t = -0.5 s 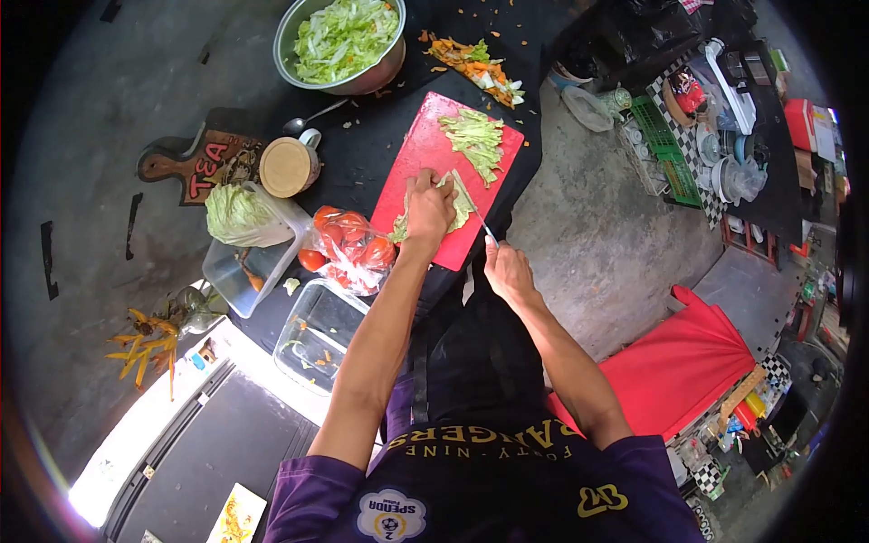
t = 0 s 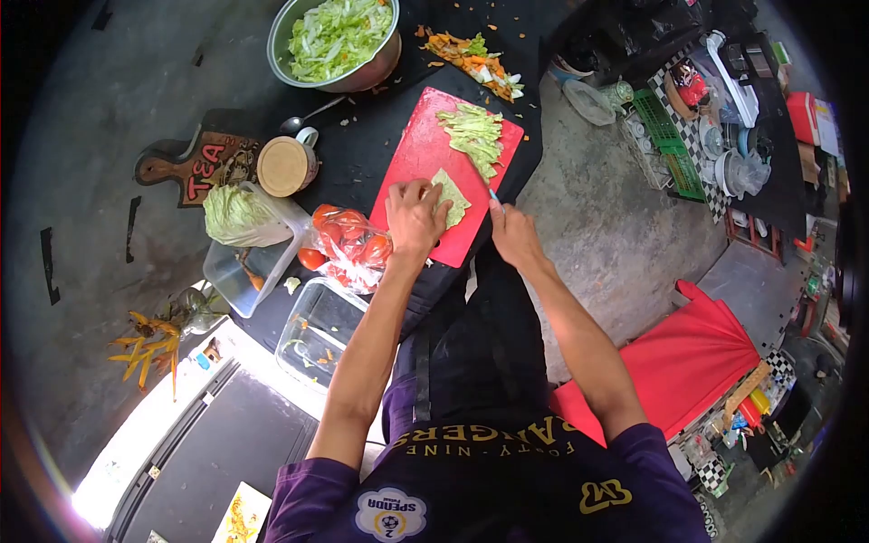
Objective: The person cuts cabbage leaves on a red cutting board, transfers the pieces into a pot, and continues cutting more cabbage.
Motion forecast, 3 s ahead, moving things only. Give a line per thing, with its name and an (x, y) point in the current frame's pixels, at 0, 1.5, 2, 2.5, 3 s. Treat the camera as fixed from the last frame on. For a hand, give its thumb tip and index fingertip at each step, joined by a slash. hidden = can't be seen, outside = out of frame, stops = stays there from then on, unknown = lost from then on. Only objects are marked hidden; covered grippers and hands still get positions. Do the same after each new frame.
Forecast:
kitchen knife with light blue handle: (487, 189) (480, 197) (466, 202) (467, 201) (475, 208)
right hand: (491, 203)/(498, 217) (489, 213)/(503, 223) (473, 216)/(479, 232) (468, 214)/(479, 231) (482, 222)/(496, 234)

